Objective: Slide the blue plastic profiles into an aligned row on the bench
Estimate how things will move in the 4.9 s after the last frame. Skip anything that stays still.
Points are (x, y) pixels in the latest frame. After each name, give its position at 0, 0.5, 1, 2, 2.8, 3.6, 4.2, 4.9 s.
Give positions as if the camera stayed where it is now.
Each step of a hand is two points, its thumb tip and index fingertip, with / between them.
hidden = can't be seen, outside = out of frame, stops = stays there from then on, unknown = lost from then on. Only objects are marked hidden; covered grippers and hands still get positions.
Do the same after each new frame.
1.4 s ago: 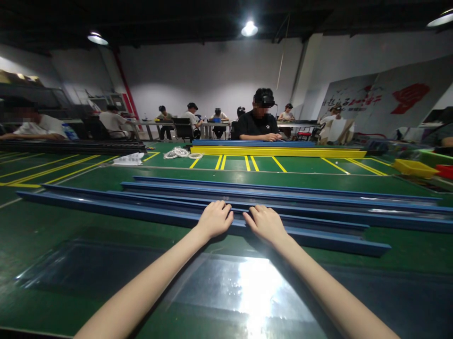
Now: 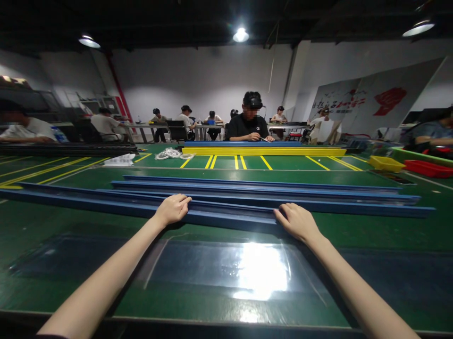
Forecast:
clear plastic film strip: (166, 263) (166, 263) (166, 263) (160, 263) (165, 210) (165, 203) stops
left hand: (187, 204)/(192, 200) (190, 205)/(195, 201) (245, 244)/(246, 240) (233, 261)/(230, 244) (225, 215)/(220, 210) (187, 198)/(179, 194) (210, 201)/(210, 198) (219, 209)/(219, 200)
right hand: (275, 210)/(282, 214) (276, 208)/(279, 215) (266, 208)/(270, 213) (281, 260)/(282, 249) (280, 222)/(282, 223) (276, 208)/(276, 211) (266, 205)/(267, 209) (278, 209)/(278, 210)

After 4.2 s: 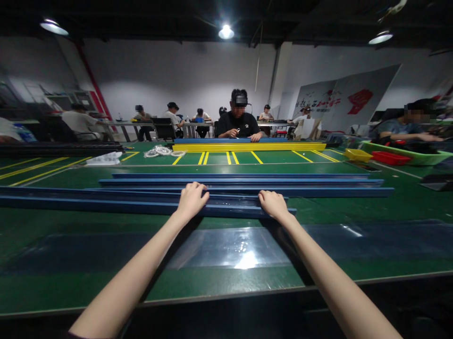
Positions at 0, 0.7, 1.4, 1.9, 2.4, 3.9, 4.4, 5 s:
long blue plastic channel profile: (138, 203) (143, 203) (145, 203) (144, 203) (145, 202) (157, 204) (160, 204) (162, 203)
clear plastic film strip: (163, 198) (165, 198) (164, 198) (161, 198) (160, 198) (170, 199) stops
left hand: (207, 193)/(207, 191) (217, 200)/(216, 193) (234, 205)/(232, 195) (231, 201)/(230, 194) (230, 204)/(229, 194) (251, 206)/(249, 196) (265, 206)/(261, 197) (258, 206)/(254, 197)
right hand: (260, 194)/(260, 198) (270, 196)/(271, 198) (257, 198)/(257, 199) (264, 199)/(264, 199) (270, 195)/(269, 198) (274, 197)/(271, 198) (272, 199)/(270, 199) (299, 190)/(295, 192)

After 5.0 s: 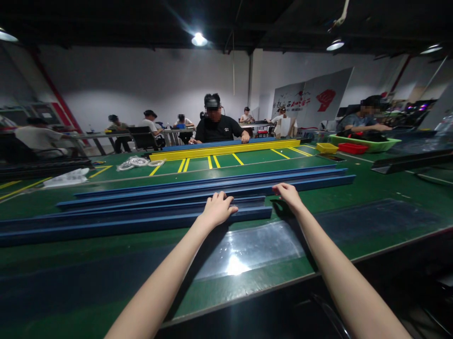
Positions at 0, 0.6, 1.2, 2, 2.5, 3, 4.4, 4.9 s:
left hand: (237, 208)/(233, 199) (248, 218)/(244, 207) (243, 214)/(242, 208) (243, 214)/(236, 210) stops
right hand: (275, 187)/(272, 189) (266, 194)/(268, 204) (264, 198)/(268, 203) (265, 200)/(267, 202) (265, 202)/(268, 204) (266, 203)/(268, 206) stops

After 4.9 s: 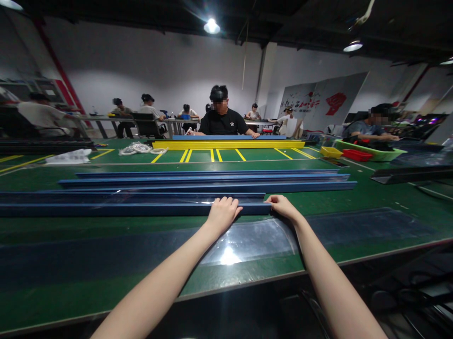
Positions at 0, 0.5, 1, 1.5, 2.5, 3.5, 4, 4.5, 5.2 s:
long blue plastic channel profile: (126, 205) (125, 205) (124, 205) (123, 205) (124, 205) (115, 205) (113, 205) (112, 205) (107, 204)
clear plastic film strip: (149, 199) (148, 199) (147, 198) (147, 198) (147, 199) (141, 198) (138, 198) stops
left hand: (241, 208)/(234, 207) (242, 208)/(234, 206) (242, 208)/(235, 205) (242, 208)/(233, 206) (242, 208)/(234, 206) (242, 208)/(233, 206) (236, 209)/(228, 206) (219, 209)/(214, 204) (216, 207)/(211, 205)
right hand: (266, 204)/(267, 207) (265, 203)/(266, 206) (265, 203)/(266, 206) (265, 202)/(267, 206) (263, 204)/(264, 206) (248, 190)/(251, 199) (240, 192)/(245, 199) stops

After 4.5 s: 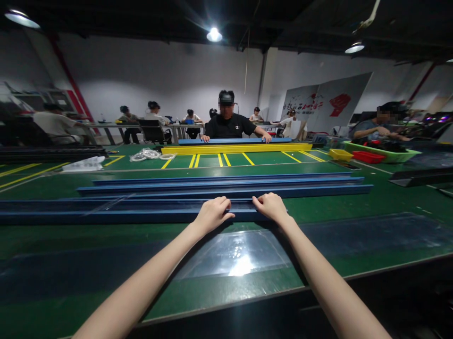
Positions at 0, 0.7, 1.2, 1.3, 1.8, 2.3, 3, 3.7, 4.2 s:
right hand: (253, 197)/(259, 205) (256, 197)/(261, 206) (254, 199)/(259, 207) (254, 199)/(259, 207) (260, 197)/(262, 205) (270, 196)/(271, 205) stops

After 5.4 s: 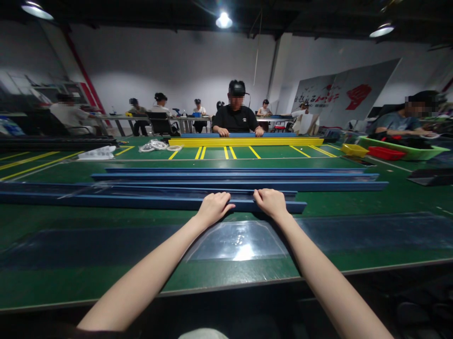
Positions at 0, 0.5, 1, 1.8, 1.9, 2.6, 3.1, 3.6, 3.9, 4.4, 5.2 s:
long blue plastic channel profile: (145, 199) (146, 199) (146, 198) (162, 201) (162, 201) (163, 201) (162, 201) (162, 201) (162, 201) (163, 201) (171, 202)
clear plastic film strip: (166, 194) (167, 194) (167, 194) (180, 197) (180, 197) (181, 196) (180, 197) (180, 197) (180, 197) (181, 197) (188, 197)
right hand: (255, 191)/(259, 199) (254, 192)/(259, 200) (250, 191)/(253, 199) (280, 191)/(282, 200) (279, 191)/(283, 200) (265, 191)/(268, 201) (264, 192)/(268, 201) (264, 192)/(268, 201) (264, 192)/(268, 202) (256, 192)/(260, 201) (269, 189)/(272, 200)

